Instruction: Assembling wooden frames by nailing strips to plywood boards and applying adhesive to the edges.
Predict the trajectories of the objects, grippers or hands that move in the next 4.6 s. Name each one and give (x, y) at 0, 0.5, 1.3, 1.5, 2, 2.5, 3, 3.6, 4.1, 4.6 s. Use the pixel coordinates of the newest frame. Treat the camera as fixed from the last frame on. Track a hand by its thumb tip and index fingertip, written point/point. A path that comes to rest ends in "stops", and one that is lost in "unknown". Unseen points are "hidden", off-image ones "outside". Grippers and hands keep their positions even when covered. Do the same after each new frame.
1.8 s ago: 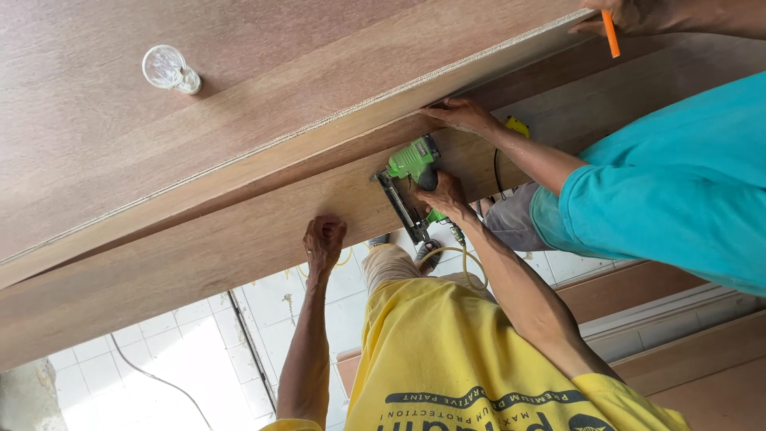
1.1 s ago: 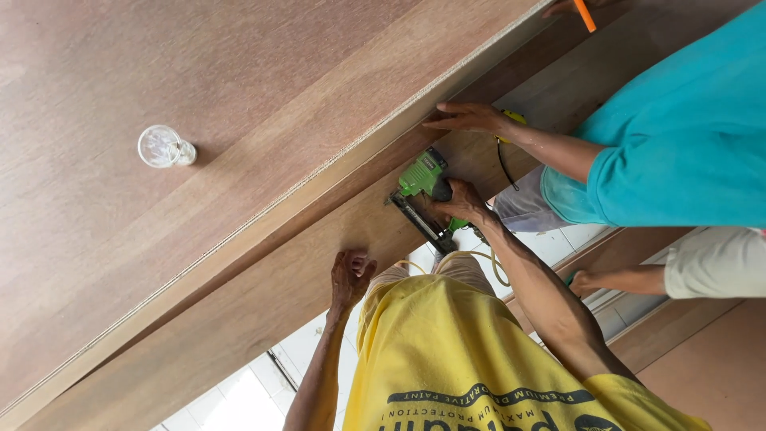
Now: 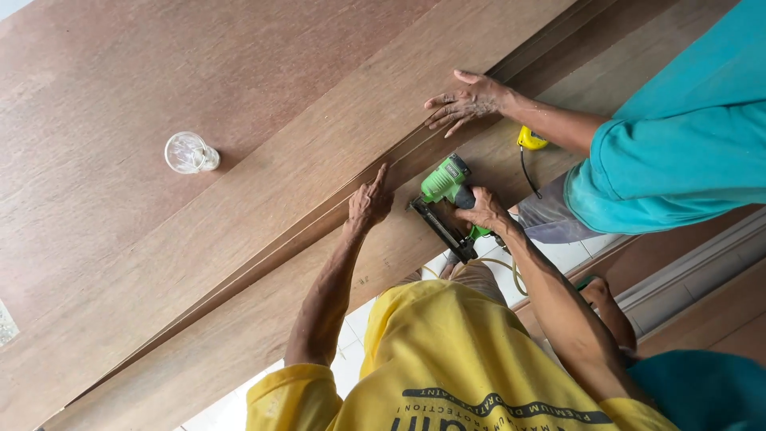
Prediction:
left hand: (391, 195)/(387, 164) (378, 204)/(375, 175) (369, 255)/(373, 262) (365, 252)/(368, 259) (365, 251)/(367, 260) stops

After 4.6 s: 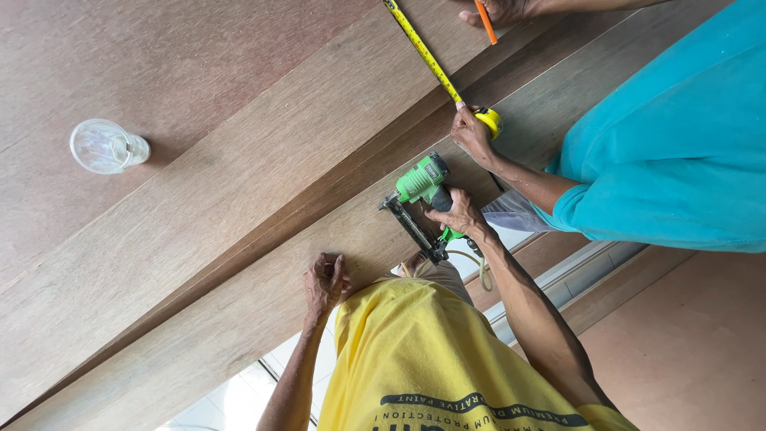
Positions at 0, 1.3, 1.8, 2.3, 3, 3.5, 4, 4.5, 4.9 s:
green pneumatic nail gun: (423, 202) (422, 205) (422, 204) (428, 201) (432, 196) (435, 193) (436, 200) (461, 217) (565, 260)
left hand: (341, 256)/(343, 265) (352, 219)/(347, 217) (361, 211)/(356, 224) (349, 212)/(353, 229) (348, 211)/(351, 225) (352, 210)/(352, 223) (355, 213)/(351, 224) (363, 246)/(356, 238) (350, 268)/(335, 265)
right hand: (430, 215)/(437, 206) (428, 215)/(438, 198) (427, 211)/(438, 192) (430, 204)/(440, 209) (434, 200)/(437, 199) (435, 197)/(443, 200) (433, 204)/(443, 208) (457, 227)/(463, 219) (558, 276)/(561, 271)

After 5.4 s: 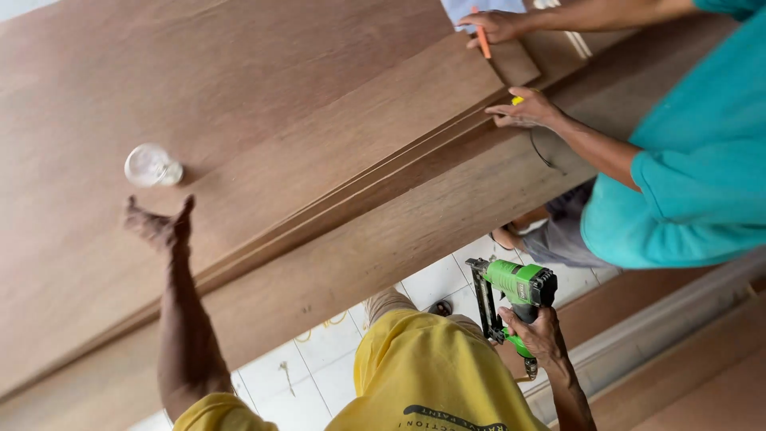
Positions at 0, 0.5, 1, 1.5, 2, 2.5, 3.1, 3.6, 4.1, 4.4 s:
green pneumatic nail gun: (515, 302) (502, 319) (500, 315) (496, 329) (490, 305) (531, 255) (516, 233) (493, 221) (436, 228) (427, 223)
clear plastic cup: (152, 166) (155, 159) (210, 114) (328, 75) stops
left hand: (191, 196)/(128, 201) (185, 164)/(130, 135) (232, 122)/(200, 95) (340, 91)/(328, 46) (329, 108)/(306, 67) (437, 249)/(428, 243) (545, 278)/(533, 262) (514, 264)/(492, 233) (455, 258)/(434, 238) (434, 253)/(424, 232)
right hand: (501, 311)/(508, 323) (489, 325)/(498, 320) (485, 322)/(494, 321) (476, 338)/(491, 353) (478, 320)/(484, 337) (525, 269)/(534, 268) (524, 250)/(519, 241) (529, 268)/(513, 241) (564, 257)/(559, 250) (563, 215)/(559, 212)

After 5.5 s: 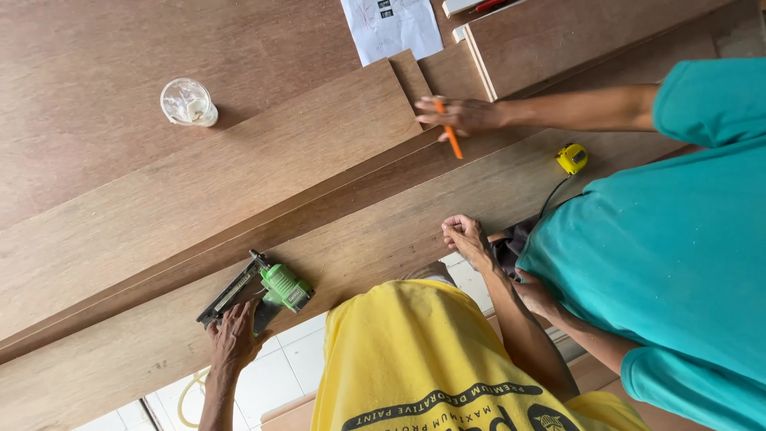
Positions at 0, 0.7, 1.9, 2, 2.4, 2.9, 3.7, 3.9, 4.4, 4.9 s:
green pneumatic nail gun: (260, 296) (260, 294) (292, 286) stops
long light plywood board: (114, 233) (114, 233) (114, 233) (114, 233) (116, 242) (123, 251) (157, 231) (153, 237) (99, 254) (99, 254)
shorter dark plywood board: (598, 26) (598, 26) (598, 26) (598, 26) outside outside outside (589, 1) (538, 44) (539, 54)
left hand: (271, 333)/(258, 297) (276, 324)/(260, 295) (320, 165)/(292, 137) (340, 135)/(306, 96) (343, 106)/(313, 94) (349, 109)/(326, 96) (428, 147)/(432, 106) (418, 153)/(421, 121) (370, 174)/(369, 131) (354, 142)/(346, 112)
right hand: (443, 224)/(444, 226) (445, 220)/(446, 221) (458, 130)/(467, 120) (479, 108)/(494, 92) (513, 58)/(518, 6) (488, 71)/(486, 28) (466, 78)/(459, 32) (460, 59)/(468, 27) (388, 81)/(404, 66) (389, 131)/(392, 105)

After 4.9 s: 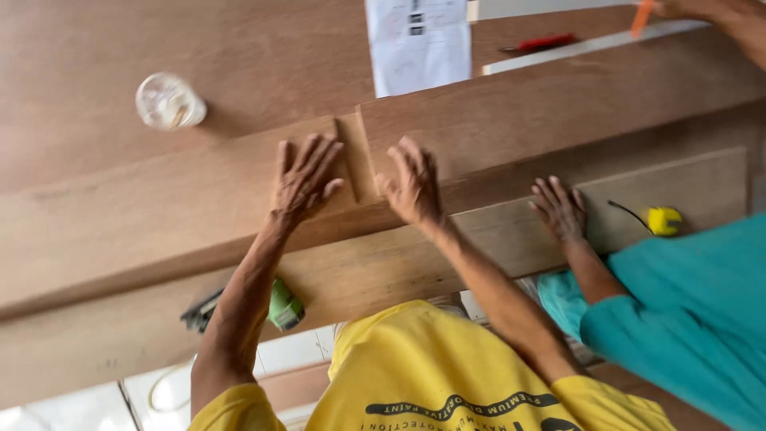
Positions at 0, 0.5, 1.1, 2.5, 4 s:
left hand: (341, 182)/(339, 146) (263, 214)/(226, 182) (288, 301)/(290, 306) (360, 300)/(352, 298) (361, 300)/(351, 298)
right hand: (382, 176)/(390, 151) (393, 259)/(405, 266) stops

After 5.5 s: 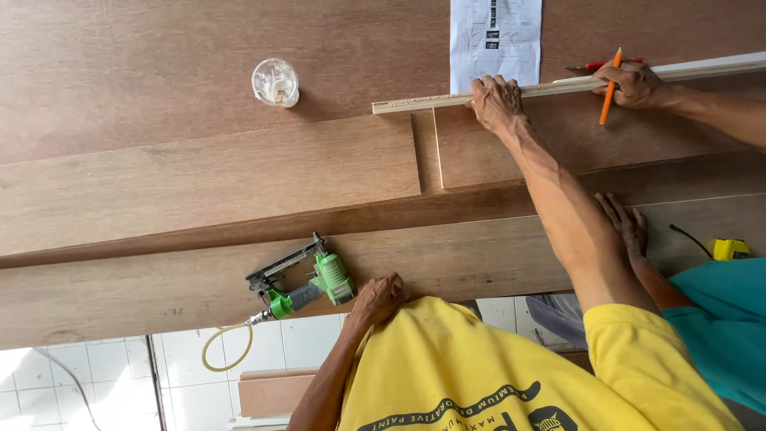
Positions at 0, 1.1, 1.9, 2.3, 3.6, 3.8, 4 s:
right hand: (465, 103)/(479, 93) (459, 196)/(475, 174) (461, 197)/(475, 173) (460, 199)/(473, 174) (479, 110)/(496, 96) stops

